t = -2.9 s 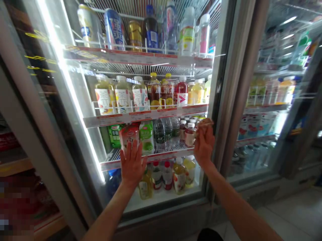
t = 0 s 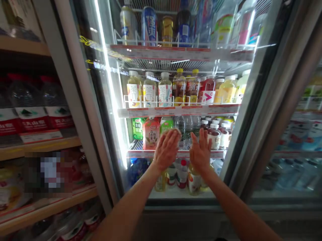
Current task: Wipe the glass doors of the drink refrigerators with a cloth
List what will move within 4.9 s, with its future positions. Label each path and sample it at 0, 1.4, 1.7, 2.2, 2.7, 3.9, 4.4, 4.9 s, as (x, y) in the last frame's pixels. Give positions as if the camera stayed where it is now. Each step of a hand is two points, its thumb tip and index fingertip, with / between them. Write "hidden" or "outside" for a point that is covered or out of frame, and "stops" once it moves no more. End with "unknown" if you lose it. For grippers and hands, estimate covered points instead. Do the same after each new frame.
crumpled beige cloth: (173, 136) (124, 124) (168, 127) (145, 117) (134, 117) (158, 108) (197, 118) (217, 120)
left hand: (173, 145)/(177, 134) (139, 131)/(131, 118) (166, 136)/(171, 125) (156, 128)/(156, 115) (146, 126)/(142, 113) (163, 121)/(165, 107) (189, 125)/(203, 116) (215, 129)/(228, 123)
right hand: (193, 146)/(192, 133) (192, 142)/(196, 129) (190, 143)/(196, 130) (192, 144)/(196, 130) (194, 144)/(197, 130) (207, 139)/(209, 124) (219, 135)/(222, 119) (237, 136)/(240, 119)

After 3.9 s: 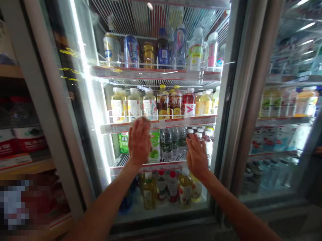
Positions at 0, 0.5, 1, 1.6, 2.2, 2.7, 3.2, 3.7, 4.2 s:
crumpled beige cloth: (141, 125) (179, 132) (197, 132) (189, 105) (172, 126) (151, 132) (146, 116) (142, 105) (143, 96)
left hand: (147, 137)/(147, 124) (172, 139)/(183, 130) (196, 141)/(207, 135) (192, 125)/(200, 113) (165, 134)/(178, 126) (144, 141)/(155, 132) (139, 126)/(146, 113) (141, 118)/(145, 103) (145, 108)/(149, 92)
right hand: (190, 151)/(189, 137) (200, 146)/(200, 132) (216, 146)/(216, 131) (222, 143)/(223, 127) (192, 133)/(189, 117) (177, 135)/(171, 119) (174, 128)/(169, 111) (179, 124)/(174, 107) (181, 121)/(175, 106)

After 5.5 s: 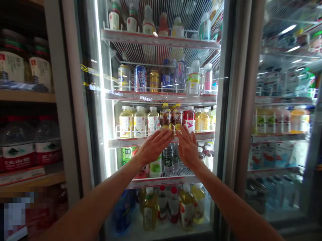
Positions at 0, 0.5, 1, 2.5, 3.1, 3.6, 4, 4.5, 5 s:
crumpled beige cloth: (167, 133) (151, 135) (152, 142) (146, 165) (145, 169) (147, 144) (160, 147) (159, 137) (155, 126)
left hand: (161, 141)/(171, 134) (145, 145)/(152, 135) (146, 152)/(155, 143) (141, 178)/(150, 169) (142, 179)/(151, 171) (149, 162)/(156, 152) (157, 161)/(165, 152) (161, 152)/(167, 142) (159, 142)/(165, 131)
right hand: (181, 143)/(176, 128) (179, 144)/(174, 131) (176, 149)/(170, 135) (167, 172)/(159, 159) (174, 171)/(166, 159) (178, 171)/(171, 157) (183, 167)/(176, 154) (189, 166)/(184, 151) (190, 166)/(186, 152)

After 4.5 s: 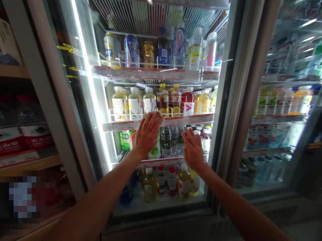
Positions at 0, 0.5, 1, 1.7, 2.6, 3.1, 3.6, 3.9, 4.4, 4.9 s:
crumpled beige cloth: (155, 118) (149, 106) (144, 107) (138, 111) (197, 102) (203, 102) (200, 100) (220, 83) (209, 82) (197, 112)
left hand: (157, 134)/(163, 124) (155, 124)/(161, 112) (149, 122)/(153, 108) (139, 130)/(127, 112) (135, 131)/(124, 116) (142, 129)/(133, 112) unknown
right hand: (186, 146)/(181, 133) (187, 147)/(183, 133) (182, 139)/(175, 126) (138, 124)/(133, 108) (186, 117)/(186, 103) (194, 115)/(195, 102) (199, 114)/(200, 99) (212, 94)/(215, 80) (195, 98)/(197, 82) (189, 127)/(188, 114)

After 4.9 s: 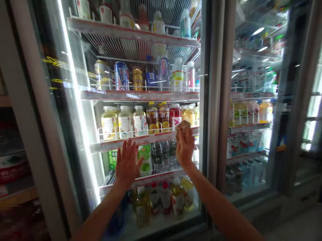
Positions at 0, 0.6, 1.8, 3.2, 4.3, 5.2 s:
crumpled beige cloth: (183, 129) (163, 151) (198, 159) (130, 174) (94, 152) (93, 136)
left hand: (142, 157)/(135, 144) (146, 165)/(139, 153) (144, 183)/(141, 169) (109, 191)/(101, 176) (78, 191)/(63, 175) (84, 138)/(65, 121)
right hand: (178, 142)/(176, 130) (171, 161)/(164, 152) (189, 172)/(189, 161) (138, 181)/(125, 175) (106, 170)/(89, 162) (105, 142)/(90, 136)

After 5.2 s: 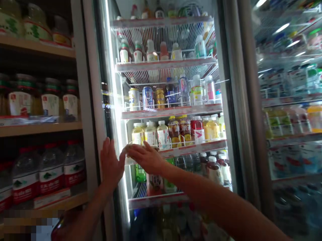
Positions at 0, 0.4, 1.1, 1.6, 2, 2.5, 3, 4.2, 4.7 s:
crumpled beige cloth: (131, 149) (128, 126) (177, 118) (194, 118) (187, 123) (196, 123) (217, 122) (217, 139) (212, 142)
left hand: (125, 151)/(113, 138) (125, 145)/(115, 131) (148, 135)/(139, 122) (148, 135)/(140, 122) (149, 137)/(141, 124) (157, 144)/(151, 132) (158, 144)/(151, 132) (160, 161)/(156, 151) (161, 165)/(157, 154)
right hand: (139, 154)/(128, 149) (136, 134)/(127, 126) (184, 126)/(178, 117) (201, 126)/(196, 115) (193, 132)/(188, 122) (194, 135)/(190, 124) (207, 135)/(206, 124) (211, 152)/(209, 140) (204, 157)/(202, 145)

